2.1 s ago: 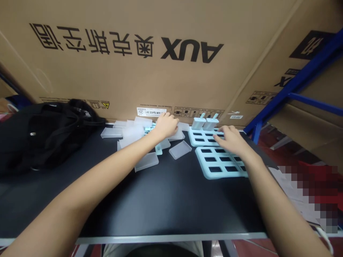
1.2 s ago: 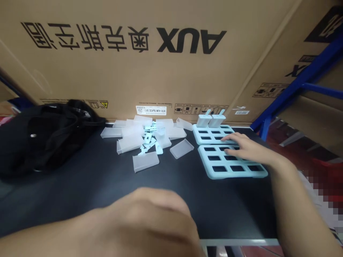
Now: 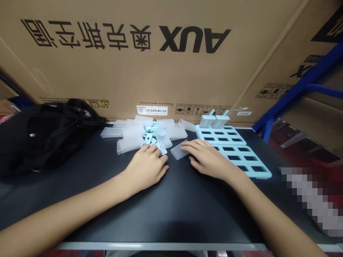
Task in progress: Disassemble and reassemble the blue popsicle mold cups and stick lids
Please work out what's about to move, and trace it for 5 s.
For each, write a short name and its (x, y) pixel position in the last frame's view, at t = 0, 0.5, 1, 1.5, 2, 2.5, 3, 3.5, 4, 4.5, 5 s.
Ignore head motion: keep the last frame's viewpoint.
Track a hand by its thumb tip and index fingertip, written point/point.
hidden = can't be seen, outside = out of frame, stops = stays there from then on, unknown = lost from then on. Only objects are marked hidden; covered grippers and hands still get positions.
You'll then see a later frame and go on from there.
translucent popsicle cup: (180, 151) (182, 154) (182, 155) (193, 156) (191, 157) (179, 169) (171, 174) (170, 175) (170, 176) (149, 178) (161, 187)
blue slotted lid: (162, 149) (161, 151) (162, 162) (162, 173) (162, 187) (167, 180) (168, 181) (169, 182) (169, 182) (150, 171) (162, 181)
left hand: (168, 165)/(162, 162) (167, 163)/(163, 159) (178, 187)/(176, 183) (172, 186)/(178, 190) (158, 197)/(162, 186) (164, 188)/(163, 175) (163, 185)/(161, 174) (163, 185)/(160, 175) (164, 185)/(160, 176) (158, 180)/(148, 166) (167, 192)/(165, 177)
right hand: (192, 156)/(180, 150) (192, 157)/(181, 152) (188, 161)/(178, 150) (191, 163)/(192, 156) (193, 161)/(189, 152) (187, 172)/(177, 159) (179, 177)/(170, 166) (180, 177)/(161, 166) (180, 179)/(160, 166) (178, 161)/(173, 154) (178, 158)/(176, 152)

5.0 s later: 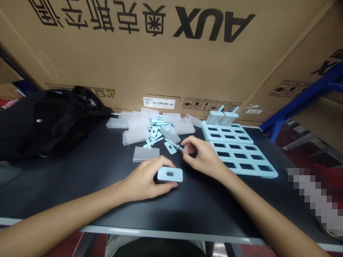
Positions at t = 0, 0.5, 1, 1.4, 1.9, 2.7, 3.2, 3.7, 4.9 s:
translucent popsicle cup: (168, 179) (173, 179) (175, 178) (183, 151) (256, 117) (241, 121) stops
blue slotted lid: (170, 174) (175, 173) (176, 172) (188, 141) (264, 110) (244, 115) stops
blue popsicle stick: (178, 147) (204, 157) (185, 164) (193, 136) (274, 106) (258, 109) (250, 111) stops
left hand: (174, 185)/(172, 170) (173, 184)/(174, 173) (175, 185)/(174, 173) (185, 158)/(183, 143) (202, 179)/(209, 167) (196, 190)/(199, 189) (195, 191)/(197, 192) (195, 192)/(198, 191) (171, 161)/(170, 154)
right hand: (185, 153)/(183, 147) (211, 149)/(225, 147) (191, 169)/(193, 163) (181, 160)/(189, 132) (245, 118)/(266, 106) (233, 122)/(248, 114) (279, 146)/(299, 139) (265, 149)/(271, 145) (199, 117)/(197, 115)

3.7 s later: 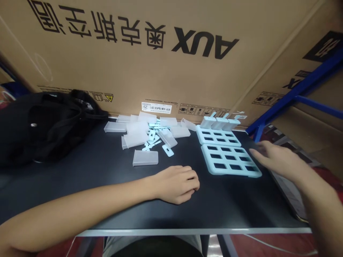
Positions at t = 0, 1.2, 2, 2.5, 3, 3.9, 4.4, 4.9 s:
translucent popsicle cup: (189, 125) (186, 120) (190, 164) (185, 167) (185, 169) (186, 166) (191, 157) (203, 139)
blue slotted lid: (168, 150) (169, 151) (181, 177) (181, 176) (181, 176) (181, 172) (185, 166) (189, 149)
blue popsicle stick: hidden hidden hidden hidden hidden hidden (161, 147) (181, 156)
left hand: (192, 191)/(195, 190) (170, 163)/(168, 156) (177, 181)/(177, 171) (179, 181)/(174, 169) (179, 182)/(177, 168) (155, 143)/(157, 141) (152, 146)/(159, 143) (172, 158)/(176, 153)
right hand: (250, 150)/(254, 147) (194, 122)/(192, 119) (197, 163)/(192, 156) (193, 168)/(188, 165) (193, 170)/(189, 170) (192, 169)/(179, 160) (196, 162)/(187, 149) (204, 143)/(204, 124)

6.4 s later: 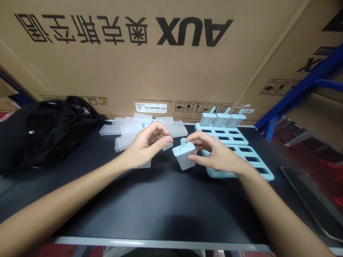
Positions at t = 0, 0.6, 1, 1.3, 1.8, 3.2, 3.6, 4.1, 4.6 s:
translucent popsicle cup: (185, 158) (212, 128) (214, 124) (213, 124) (208, 123) (206, 124) stops
blue slotted lid: (184, 149) (217, 120) (219, 117) (217, 117) (215, 117) (210, 118) stops
blue popsicle stick: (183, 142) (222, 115) (224, 112) (221, 112) (221, 114) hidden hidden hidden (212, 115)
left hand: (171, 141)/(169, 138) (169, 174)/(169, 176) (171, 186)/(173, 187) (173, 187)/(174, 188) (172, 187)/(174, 188) (173, 186)/(173, 187) (173, 186)/(173, 186) (165, 156)/(163, 156) (153, 140)/(160, 136)
right hand: (190, 157)/(186, 143) (218, 129)/(221, 123) (221, 123)/(222, 118) (219, 124)/(220, 118) (217, 124)/(221, 120) (212, 128)/(208, 121) (215, 129)/(208, 120) (212, 131)/(209, 120) (185, 142)/(181, 128)

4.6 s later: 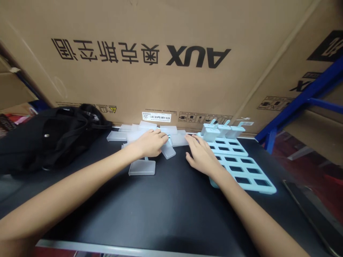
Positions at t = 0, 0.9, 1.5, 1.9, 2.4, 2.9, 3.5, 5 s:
translucent popsicle cup: (180, 140) (199, 137) (205, 133) (203, 139) (201, 147) (181, 168) (177, 171) (178, 169)
translucent popsicle cup: (168, 150) (172, 135) (182, 140) stops
translucent popsicle cup: (142, 168) (142, 168) (142, 168) (147, 175) (144, 169) stops
left hand: (158, 147)/(164, 144) (167, 141)/(162, 132) (170, 148)/(166, 146) (171, 155)/(168, 153) (172, 178)/(170, 178) (170, 179)/(168, 171) (170, 179)/(166, 170) (162, 137)/(162, 137)
right hand: (189, 151)/(185, 137) (199, 145)/(202, 133) (204, 143)/(209, 129) (207, 141)/(208, 137) (200, 146)/(202, 140) (186, 168)/(181, 158) (182, 173)/(176, 164) (183, 171)/(174, 162)

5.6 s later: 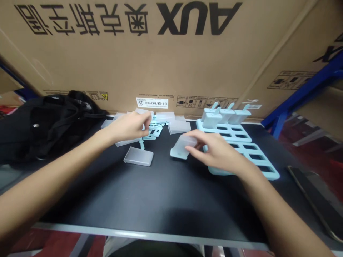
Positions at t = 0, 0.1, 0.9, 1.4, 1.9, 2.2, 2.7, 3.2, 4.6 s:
translucent popsicle cup: (184, 145) (192, 135) (188, 135) (189, 151) (235, 126) (232, 124) (229, 123) (228, 122) (231, 123)
blue slotted lid: (178, 155) (181, 144) (170, 138) (183, 139) (242, 115) (239, 116) (234, 115) (232, 116) (235, 116)
blue popsicle stick: (148, 128) (146, 135) (157, 140) (180, 128) (247, 106) (244, 111) (237, 111) (236, 111) (239, 110)
translucent popsicle cup: (180, 127) (180, 127) (180, 127) (180, 127) (180, 127) (180, 127) (180, 127) (180, 127) (190, 137)
translucent popsicle cup: (139, 156) (139, 156) (139, 156) (139, 156) (139, 156) (139, 156) (143, 161) (144, 163) (141, 165)
left hand: (147, 131)/(148, 127) (144, 139)/(144, 134) (160, 140)/(155, 132) (182, 134)/(172, 126) (164, 133)/(159, 133) (149, 155)/(149, 151) (147, 171)/(151, 162) (148, 174)/(153, 162) (188, 147)/(183, 130)
right hand: (190, 148)/(184, 138) (197, 138)/(193, 125) (193, 136)/(194, 123) (188, 151)/(190, 131) (235, 126)/(239, 113) (238, 124)/(239, 116) (233, 122)/(234, 113) (226, 127)/(231, 115) (193, 137)/(194, 125)

